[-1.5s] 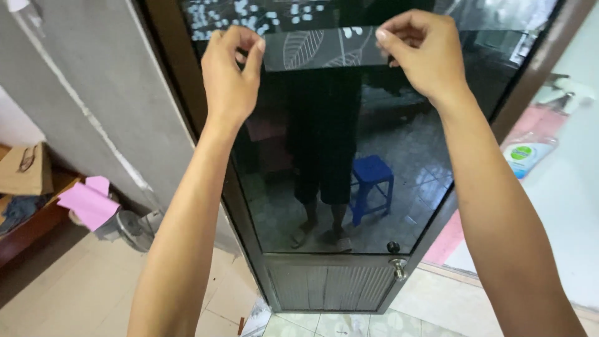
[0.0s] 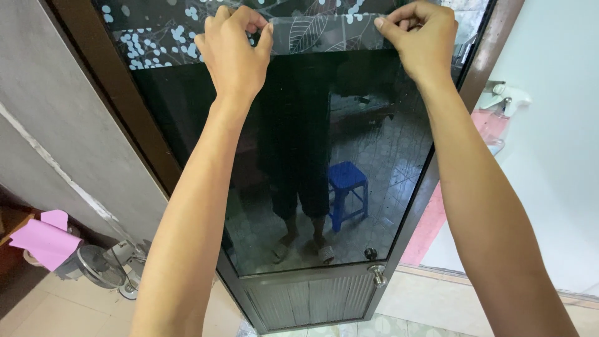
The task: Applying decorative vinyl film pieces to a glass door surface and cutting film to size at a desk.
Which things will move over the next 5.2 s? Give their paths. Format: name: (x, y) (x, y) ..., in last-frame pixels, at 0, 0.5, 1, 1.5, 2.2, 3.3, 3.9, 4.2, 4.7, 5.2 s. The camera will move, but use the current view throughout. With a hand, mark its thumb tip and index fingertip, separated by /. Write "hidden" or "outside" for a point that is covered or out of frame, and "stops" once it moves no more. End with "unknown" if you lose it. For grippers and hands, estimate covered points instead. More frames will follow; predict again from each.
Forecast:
leaf-patterned vinyl film strip: (324, 34) (324, 33) (341, 92) (341, 187) (308, 191) (291, 188) (305, 181) (330, 165) (312, 90) (305, 87)
Dettol spray bottle: (492, 136) (492, 136) (492, 136) (477, 150) (462, 166) (397, 183) (511, 148) (499, 150) (477, 148) (477, 148)
left hand: (268, 24)/(263, 26) (268, 27)/(263, 31) (284, 81)/(276, 89) (301, 187)/(305, 181) (266, 194)/(269, 195) (259, 191)/(262, 188) (279, 183)/(279, 184) (290, 166)/(291, 171) (263, 101)/(265, 101) (259, 96)/(258, 94)
right hand: (378, 19)/(385, 24) (378, 20)/(387, 24) (402, 110)/(411, 113) (482, 124)/(513, 116) (474, 107)/(487, 90) (387, 134)/(390, 132) (538, 78)/(540, 79) (519, 92)/(532, 89) (525, 101)/(550, 85) (329, 124)/(322, 93)

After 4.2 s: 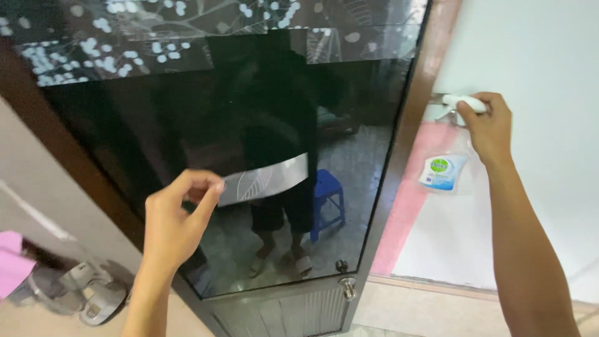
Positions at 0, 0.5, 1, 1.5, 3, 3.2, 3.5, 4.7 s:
leaf-patterned vinyl film strip: (263, 182) (244, 103) (238, 100) (252, 91) (255, 78) (255, 77) (255, 77) (253, 48)
Dettol spray bottle: (446, 159) (426, 157) stops
left hand: (218, 185)/(221, 190) (190, 115)/(193, 115) (188, 109)/(187, 107) (249, 131)/(245, 92) (257, 121)/(245, 76) (256, 122)/(245, 75) (255, 122)/(245, 74) (256, 99)/(241, 48)
right hand: (461, 103)/(472, 99) (462, 112)/(482, 96) (268, 138)/(255, 106) (261, 127)/(253, 93) (267, 113)/(258, 77) (266, 115)/(258, 78) (267, 116)/(258, 79) (267, 97)/(262, 56)

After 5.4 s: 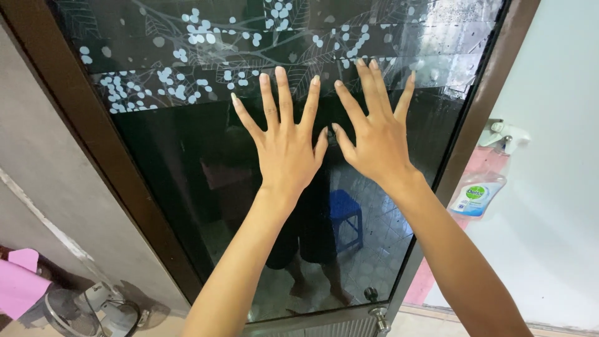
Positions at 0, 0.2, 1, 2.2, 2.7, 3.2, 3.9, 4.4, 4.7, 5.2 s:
left hand: (327, 124)/(317, 75) (328, 124)/(317, 75) (322, 124)/(319, 78) (317, 123)/(316, 77) (291, 114)/(280, 75) (300, 113)/(280, 71) (288, 111)/(271, 69) (296, 116)/(281, 74) (302, 113)/(295, 73) (303, 110)/(289, 69)
right hand: (333, 120)/(335, 83) (334, 119)/(335, 81) (337, 122)/(338, 84) (335, 125)/(337, 87) (340, 122)/(339, 87) (342, 120)/(340, 83) (344, 118)/(345, 82) (331, 115)/(328, 76) (325, 107)/(320, 71) (322, 104)/(318, 68)

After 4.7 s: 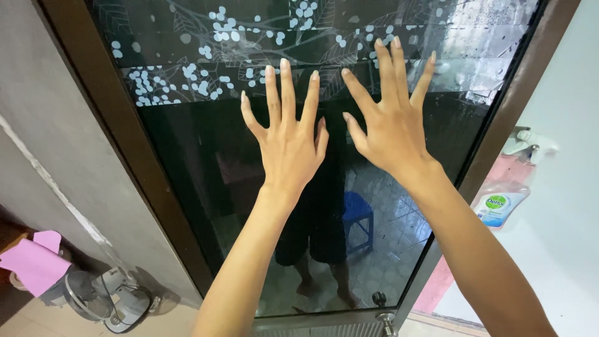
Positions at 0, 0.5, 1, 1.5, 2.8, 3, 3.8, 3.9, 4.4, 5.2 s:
left hand: (320, 113)/(316, 73) (321, 109)/(310, 68) (311, 111)/(301, 70) (312, 109)/(301, 66) (313, 127)/(302, 84) (300, 129)/(292, 88) (297, 131)/(290, 89) (297, 132)/(291, 89) (295, 134)/(290, 92) (268, 118)/(235, 80)
right hand: (344, 108)/(341, 71) (341, 105)/(339, 68) (339, 106)/(336, 66) (346, 110)/(348, 65) (388, 125)/(400, 85) (391, 128)/(405, 91) (394, 129)/(404, 89) (394, 131)/(404, 89) stops

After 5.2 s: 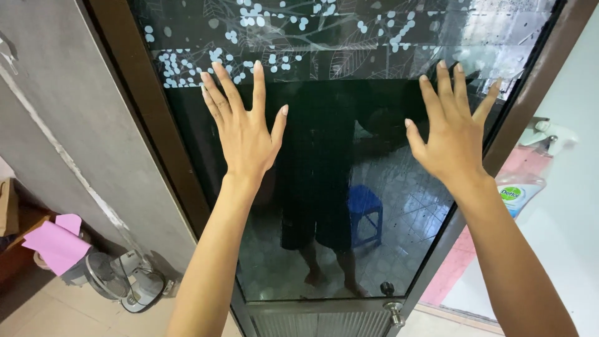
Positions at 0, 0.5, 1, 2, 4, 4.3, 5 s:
left hand: (287, 102)/(257, 64) (311, 111)/(291, 67) (334, 118)/(321, 76) (340, 137)/(328, 99) outside outside outside
right hand: (407, 120)/(422, 77) (406, 121)/(422, 76) (405, 119)/(417, 79) (407, 153)/(418, 119) outside outside outside

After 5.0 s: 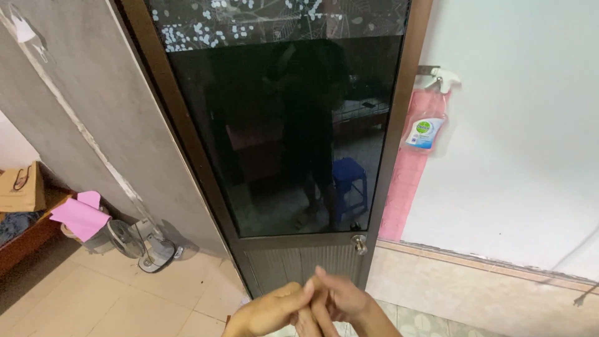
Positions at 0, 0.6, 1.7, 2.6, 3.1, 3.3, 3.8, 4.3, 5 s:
left hand: (310, 280)/(325, 328) (269, 234)/(264, 235) outside outside outside outside outside outside outside
right hand: (319, 267)/(324, 322) (301, 216)/(311, 205) outside outside outside outside outside outside outside

